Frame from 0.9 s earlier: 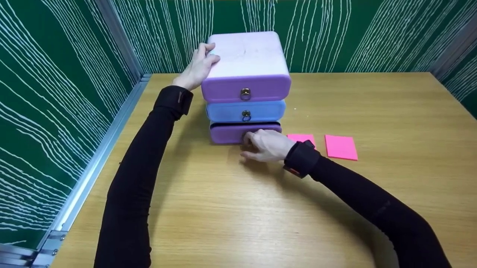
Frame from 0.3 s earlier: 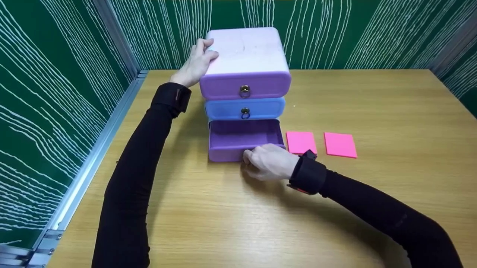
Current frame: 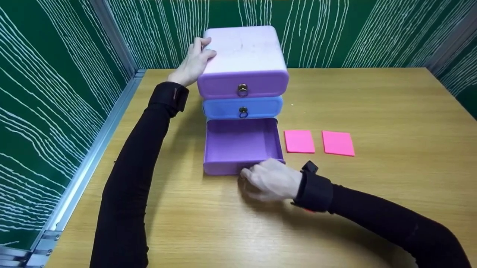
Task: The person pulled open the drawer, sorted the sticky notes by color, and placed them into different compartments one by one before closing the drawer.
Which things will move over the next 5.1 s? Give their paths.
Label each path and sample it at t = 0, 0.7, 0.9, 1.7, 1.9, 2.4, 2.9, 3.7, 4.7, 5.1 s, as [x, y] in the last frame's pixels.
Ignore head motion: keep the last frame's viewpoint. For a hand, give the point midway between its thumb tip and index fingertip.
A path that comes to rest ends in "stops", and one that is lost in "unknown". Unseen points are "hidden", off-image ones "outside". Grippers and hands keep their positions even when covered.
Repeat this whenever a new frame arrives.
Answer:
pink sticky note pad: [300, 141] [300, 141] [300, 141] [303, 140] [301, 135] [236, 134] [237, 149] stops
pink sticky note pad: [338, 143] [338, 143] [338, 143] [338, 143] [338, 143] [338, 143] [338, 143] [338, 143] [327, 144] [284, 134]
right hand: [258, 184] [314, 160] [311, 142] [313, 142] [308, 138] [248, 141] [232, 147] [343, 142] [335, 146] [293, 136]

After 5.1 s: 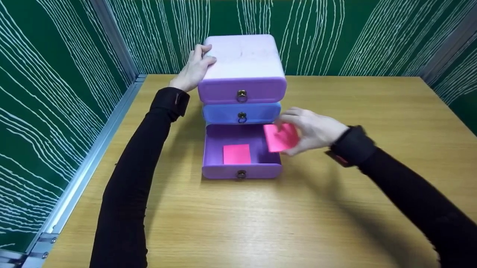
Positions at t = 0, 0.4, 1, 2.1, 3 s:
purple drawer with ring pull: [241, 153] [241, 153] [241, 153] [243, 148] [240, 131]
pink sticky note pad: [281, 137] [239, 141] [237, 148] [237, 148] hidden
right hand: [290, 141] [251, 146] [255, 151] [252, 188] [248, 157]

